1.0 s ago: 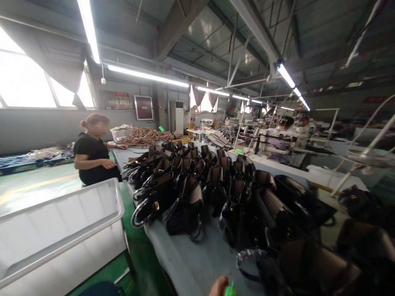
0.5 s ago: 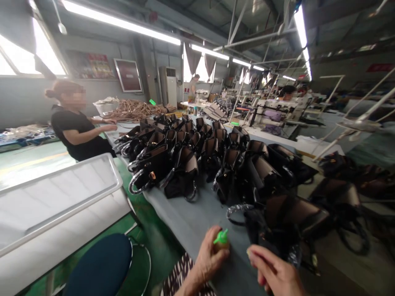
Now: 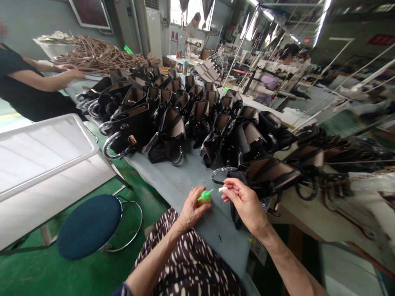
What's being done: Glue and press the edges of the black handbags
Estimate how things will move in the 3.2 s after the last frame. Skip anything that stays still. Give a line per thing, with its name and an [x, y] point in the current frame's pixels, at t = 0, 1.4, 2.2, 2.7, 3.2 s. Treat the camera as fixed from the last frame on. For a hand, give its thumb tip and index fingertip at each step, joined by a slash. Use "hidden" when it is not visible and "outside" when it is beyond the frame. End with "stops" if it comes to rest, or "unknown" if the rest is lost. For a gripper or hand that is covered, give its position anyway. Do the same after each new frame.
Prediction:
small white cap: [223, 190] [213, 188] [209, 192] [210, 190] [206, 193]
right hand: [223, 188]/[221, 184] [215, 187]/[212, 186] [212, 193]/[209, 197] [211, 192]/[206, 187] [208, 189]/[206, 194]

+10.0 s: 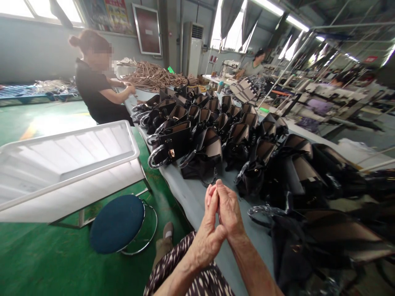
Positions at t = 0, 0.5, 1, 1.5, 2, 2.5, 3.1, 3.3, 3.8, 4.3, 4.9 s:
left hand: [227, 226]/[219, 191] [247, 263]/[219, 194] [252, 265]/[228, 203] unknown
right hand: [221, 181]/[212, 196] [232, 195]/[228, 201] [232, 206]/[230, 219] [229, 210]/[236, 226] [243, 207]/[251, 224] [228, 209]/[229, 225] [218, 222]/[214, 227] [215, 224]/[218, 237] [228, 202]/[229, 214] [229, 200]/[227, 209] [214, 207]/[210, 213]

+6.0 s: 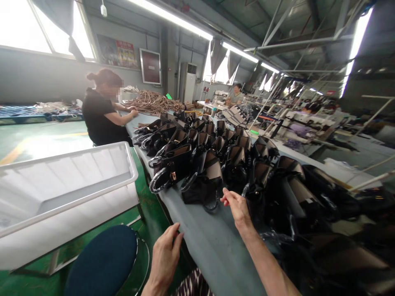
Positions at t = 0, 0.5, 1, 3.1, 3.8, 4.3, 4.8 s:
black handbag with tan interior: [203, 180] [207, 177] [214, 191] [223, 247] [223, 245] [229, 236] [229, 241]
left hand: [179, 233]/[180, 225] [196, 178]/[197, 170] [196, 187]/[198, 183] [220, 293]/[215, 279] [242, 291]/[229, 280] [217, 231]/[219, 231] [224, 227]/[234, 226]
right hand: [224, 188]/[225, 200] [209, 182]/[210, 181] [224, 202]/[222, 195] [250, 250]/[247, 250] [248, 248]/[243, 250] [250, 245]/[244, 245] [253, 245]/[245, 236]

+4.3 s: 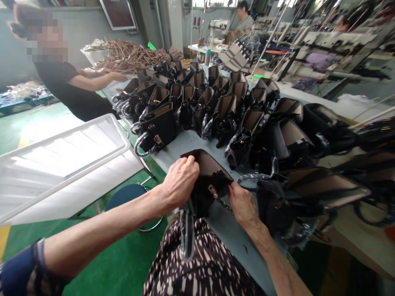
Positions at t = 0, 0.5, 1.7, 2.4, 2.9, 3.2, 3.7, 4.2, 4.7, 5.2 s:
left hand: [192, 180]/[195, 180] [197, 176]/[210, 174] [215, 178]/[214, 181] [210, 168]/[216, 168] [209, 169]/[214, 172] [210, 167]/[211, 171] [211, 167]/[213, 170] stops
right hand: [229, 186]/[225, 187] [230, 186]/[225, 180] [224, 177]/[222, 173] [223, 173]/[221, 168] [223, 172]/[221, 170] [223, 171]/[222, 172] [221, 172]/[222, 173] [220, 172]/[223, 173] [221, 171]/[226, 172] [222, 172]/[226, 170]

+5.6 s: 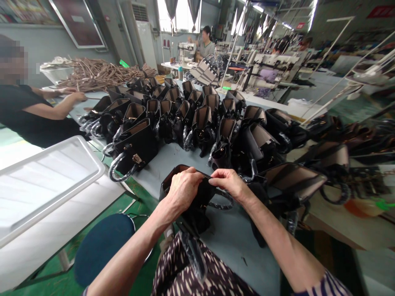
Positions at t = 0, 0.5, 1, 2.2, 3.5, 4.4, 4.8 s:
left hand: [200, 179]/[203, 182] [200, 178]/[197, 183] [200, 177]/[195, 181] [195, 179]/[198, 187] [198, 187]/[202, 190] [202, 192]/[205, 196] [196, 191]/[200, 197]
right hand: [208, 181]/[211, 182] [208, 182]/[208, 185] [211, 182]/[206, 180] [210, 181]/[203, 181] [209, 184]/[207, 182] [203, 197]/[202, 206] [202, 197]/[203, 206]

